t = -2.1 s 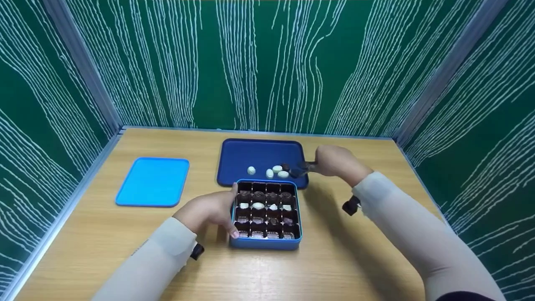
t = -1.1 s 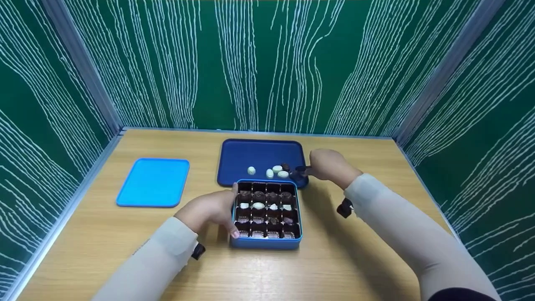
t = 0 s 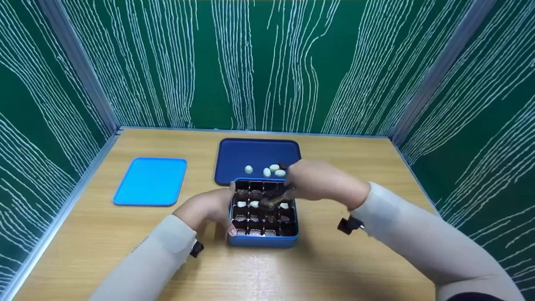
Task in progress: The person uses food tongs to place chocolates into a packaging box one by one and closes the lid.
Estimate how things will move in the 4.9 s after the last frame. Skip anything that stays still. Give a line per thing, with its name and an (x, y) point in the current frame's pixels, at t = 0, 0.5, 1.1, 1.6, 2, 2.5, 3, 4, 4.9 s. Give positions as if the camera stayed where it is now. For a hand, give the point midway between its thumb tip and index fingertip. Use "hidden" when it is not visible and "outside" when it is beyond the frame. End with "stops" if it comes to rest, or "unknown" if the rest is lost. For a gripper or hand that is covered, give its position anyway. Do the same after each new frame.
metal food tongs: (277, 196) (262, 203) (257, 210) (255, 211) (255, 213) (254, 213) (254, 210) (265, 191) (290, 161)
dark chocolate: (264, 202) (254, 210) hidden hidden hidden hidden hidden (255, 218) (255, 218)
right hand: (300, 197) (284, 201) (272, 199) (267, 201) (270, 193) (267, 196) (272, 201) (284, 189) (307, 158)

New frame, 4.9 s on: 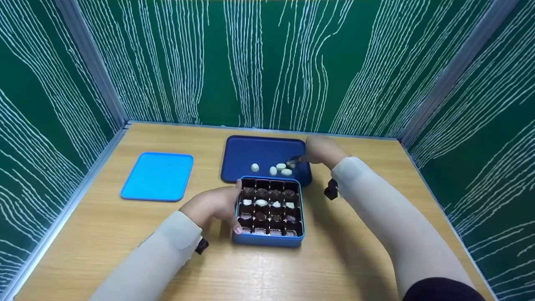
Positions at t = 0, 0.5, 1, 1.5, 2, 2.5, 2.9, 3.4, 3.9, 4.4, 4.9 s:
metal food tongs: (298, 161) (298, 159) (267, 191) (253, 200) (248, 203) (291, 162) (299, 166) (298, 166) (302, 165) (311, 190) (302, 219)
dark chocolate: (290, 164) (290, 164) (252, 197) (245, 204) (246, 210) (246, 216) stops
white chocolate: (287, 171) (287, 171) (287, 171) (287, 171) (287, 171) (287, 171) (287, 171) (286, 172) (291, 169) (296, 196) (292, 227)
right hand: (315, 158) (318, 158) (291, 192) (268, 195) (265, 198) (311, 164) (319, 164) (317, 166) (323, 165) (333, 190) (327, 218)

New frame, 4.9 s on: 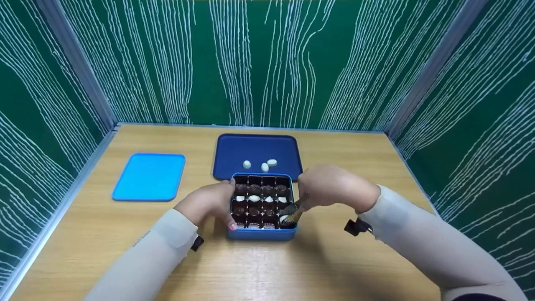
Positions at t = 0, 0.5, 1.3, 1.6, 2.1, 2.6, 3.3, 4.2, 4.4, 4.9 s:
metal food tongs: (293, 212) (288, 218) (283, 170) (274, 162) (272, 163) (274, 161) (282, 196) (275, 218) (271, 218) (276, 206)
white chocolate: (264, 167) (264, 167) (264, 167) (264, 167) (265, 165) (268, 164) (269, 200) (267, 224) stops
right hand: (317, 209) (309, 214) (307, 174) (296, 163) (289, 162) (293, 160) (306, 195) (291, 214) (289, 216) (291, 205)

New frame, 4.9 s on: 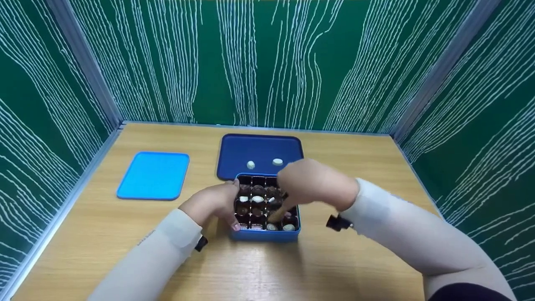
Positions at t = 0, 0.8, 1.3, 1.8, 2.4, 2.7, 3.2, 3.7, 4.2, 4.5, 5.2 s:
metal food tongs: (280, 208) (288, 157) (290, 157) (291, 158) (289, 152) (285, 164) (274, 209) (265, 213) (262, 212) (262, 191) (259, 160)
white chocolate: (278, 161) (278, 161) (279, 161) (279, 161) (275, 155) (267, 170) (261, 218) (256, 221) stops
right hand: (296, 207) (307, 158) (307, 161) (307, 161) (308, 158) (303, 169) (297, 208) (284, 208) (281, 206) (288, 187) (278, 157)

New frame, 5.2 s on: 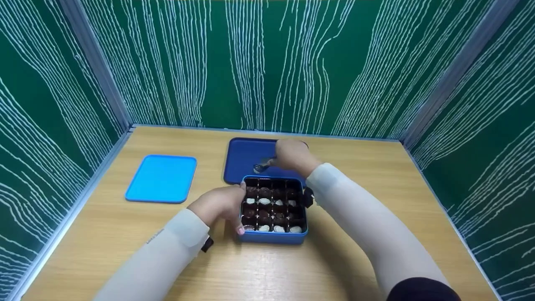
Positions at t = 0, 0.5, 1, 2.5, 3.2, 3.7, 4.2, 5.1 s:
metal food tongs: (266, 165) (266, 166) (272, 166) (254, 216) (250, 220) (260, 210) (308, 167) (345, 161)
white chocolate: (257, 168) (258, 168) (264, 168) (247, 224) stops
right hand: (284, 163) (283, 164) (289, 164) (270, 211) (256, 207) (282, 204) (326, 173) (360, 166)

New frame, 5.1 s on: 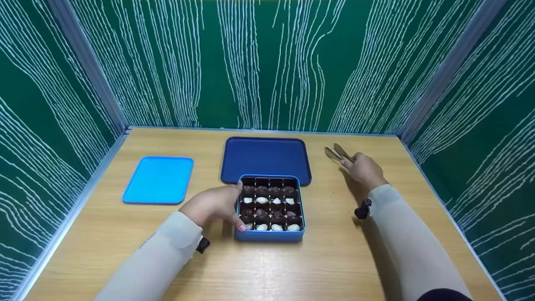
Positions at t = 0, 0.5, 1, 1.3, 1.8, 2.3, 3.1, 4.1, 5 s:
light blue box lid: (159, 180) (159, 180) (159, 180) (156, 180) (157, 177) (172, 146) (260, 153) (273, 199) (270, 202)
left hand: (256, 202) (255, 191) (211, 174) (200, 179) (194, 180) (186, 153) (248, 147) (253, 198) (251, 192)
right hand: (357, 162) (359, 165) (321, 168) (306, 179) (306, 181) (307, 179) (304, 146) (307, 181) (305, 186)

